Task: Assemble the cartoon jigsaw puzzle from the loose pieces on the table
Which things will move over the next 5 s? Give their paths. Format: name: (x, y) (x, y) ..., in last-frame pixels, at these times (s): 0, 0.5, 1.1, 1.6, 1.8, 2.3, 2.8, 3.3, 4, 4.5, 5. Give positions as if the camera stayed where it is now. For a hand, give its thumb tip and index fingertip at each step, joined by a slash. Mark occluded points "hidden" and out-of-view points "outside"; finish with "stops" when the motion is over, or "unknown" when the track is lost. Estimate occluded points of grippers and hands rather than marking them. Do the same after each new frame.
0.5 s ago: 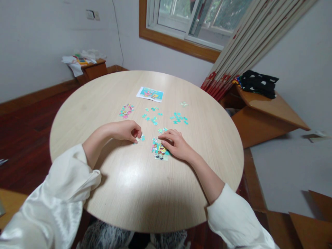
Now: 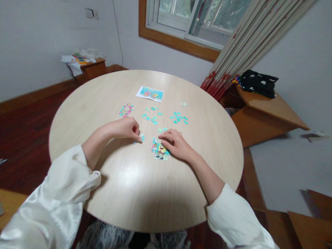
pale jigsaw piece: (135, 142) hidden hidden hidden hidden hidden hidden (144, 135) (159, 139) (162, 138) (159, 140)
left hand: (141, 142)/(134, 140) (136, 142)/(133, 142) (137, 145)/(134, 143) (134, 143)/(134, 146) (136, 143)/(135, 142) (138, 141)/(136, 141) (133, 141)/(136, 144) (144, 137)/(142, 137) (155, 137)/(158, 135) (146, 135)/(151, 140) (146, 146)/(154, 150)

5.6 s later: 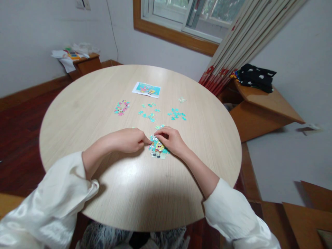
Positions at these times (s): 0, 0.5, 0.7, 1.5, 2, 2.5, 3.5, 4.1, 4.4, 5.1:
pale jigsaw piece: (155, 138) (156, 138) (155, 138) (155, 137) (155, 137) (159, 133) (157, 132) (155, 134) (154, 136) (153, 142)
left hand: (143, 145)/(151, 149) (143, 146)/(150, 150) (143, 146)/(150, 150) (142, 146)/(149, 150) (146, 145)/(152, 149) (143, 146)/(155, 148) (155, 129)/(153, 134) (156, 134)/(154, 137) (155, 137)/(153, 137) (152, 146)/(151, 141)
right hand: (156, 135)/(154, 137) (156, 136)/(154, 137) (156, 136)/(154, 137) (156, 134)/(153, 133) (157, 135)/(151, 138) (161, 130)/(156, 132) (156, 136)/(152, 129) (154, 136)/(157, 133) (153, 138)/(155, 138) (153, 142)/(151, 142)

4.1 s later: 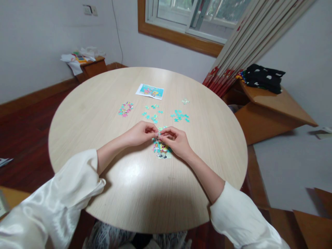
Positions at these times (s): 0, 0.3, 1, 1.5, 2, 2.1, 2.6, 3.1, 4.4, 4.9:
pale jigsaw piece: (158, 135) (157, 137) (156, 143) (155, 151) (155, 153) stops
left hand: (159, 135)/(157, 138) (158, 138)/(156, 139) (155, 147)/(154, 142) (157, 153)/(153, 147) (152, 154)/(151, 155) (152, 154)/(152, 156) (152, 153)/(151, 156) (153, 153)/(151, 154) (152, 154)/(148, 156) (153, 153)/(148, 156)
right hand: (157, 138)/(160, 134) (156, 139)/(158, 139) (156, 143)/(154, 143) (155, 148)/(153, 150) (156, 151)/(152, 154) (156, 151)/(151, 153) (155, 151)/(152, 152) (156, 149)/(153, 151) (157, 151)/(154, 152) (157, 149)/(156, 151)

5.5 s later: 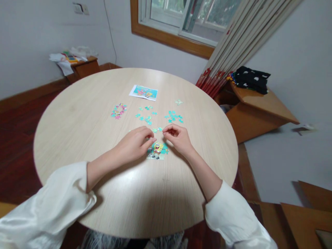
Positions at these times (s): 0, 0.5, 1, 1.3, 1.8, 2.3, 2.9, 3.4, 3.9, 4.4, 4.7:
turquoise jigsaw piece: hidden (136, 139) (136, 139) (136, 139) (136, 139) (138, 139) (140, 140) (142, 139) (143, 140) (151, 141) (149, 140)
left hand: (156, 142)/(154, 141) (166, 171)/(162, 148) (127, 129)/(125, 116) (132, 137)/(135, 135) (137, 140)/(138, 138) (137, 141)/(136, 138) (139, 141)/(137, 141) (141, 142)/(138, 141) (139, 141)/(139, 142) (153, 142)/(148, 143) (143, 139)/(147, 141)
right hand: (163, 133)/(163, 134) (167, 131)/(165, 131) (137, 161)/(138, 140) (142, 155)/(141, 136) (152, 145)/(149, 129) (155, 141)/(152, 129) (155, 142)/(151, 132) (155, 142)/(150, 133) (155, 142)/(150, 133) (153, 138)/(151, 142) (156, 137)/(154, 141)

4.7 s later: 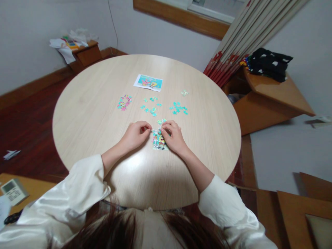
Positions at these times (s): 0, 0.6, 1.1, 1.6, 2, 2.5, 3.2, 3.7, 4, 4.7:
left hand: (149, 130)/(152, 132) (149, 137)/(157, 139) (149, 138)/(159, 140) (149, 137)/(158, 139) (149, 137)/(158, 135) (149, 138)/(159, 137) (149, 138)/(159, 136) (149, 137)/(159, 136) (146, 134)/(156, 133) (137, 125)/(144, 126)

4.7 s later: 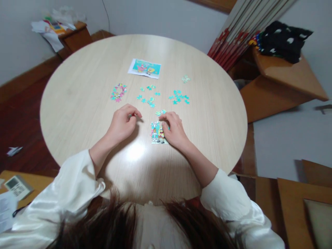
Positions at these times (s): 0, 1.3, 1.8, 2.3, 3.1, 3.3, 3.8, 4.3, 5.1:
light green and white jigsaw piece: hidden (134, 119) (149, 118) (155, 120) (155, 123) stops
left hand: (133, 118)/(141, 119) (135, 122)/(135, 120) (151, 116)/(149, 116) (154, 118)/(153, 119) (153, 120)/(153, 121) (153, 120)/(152, 122) (148, 118)/(153, 120) (158, 145)/(161, 129) (145, 119)/(157, 121)
right hand: (164, 124)/(158, 120) (164, 125)/(158, 120) (164, 125)/(157, 120) (162, 125)/(157, 121) (162, 125)/(157, 120) (162, 125)/(157, 120) (169, 121)/(163, 117) (172, 119)/(167, 115) (159, 117)/(155, 114)

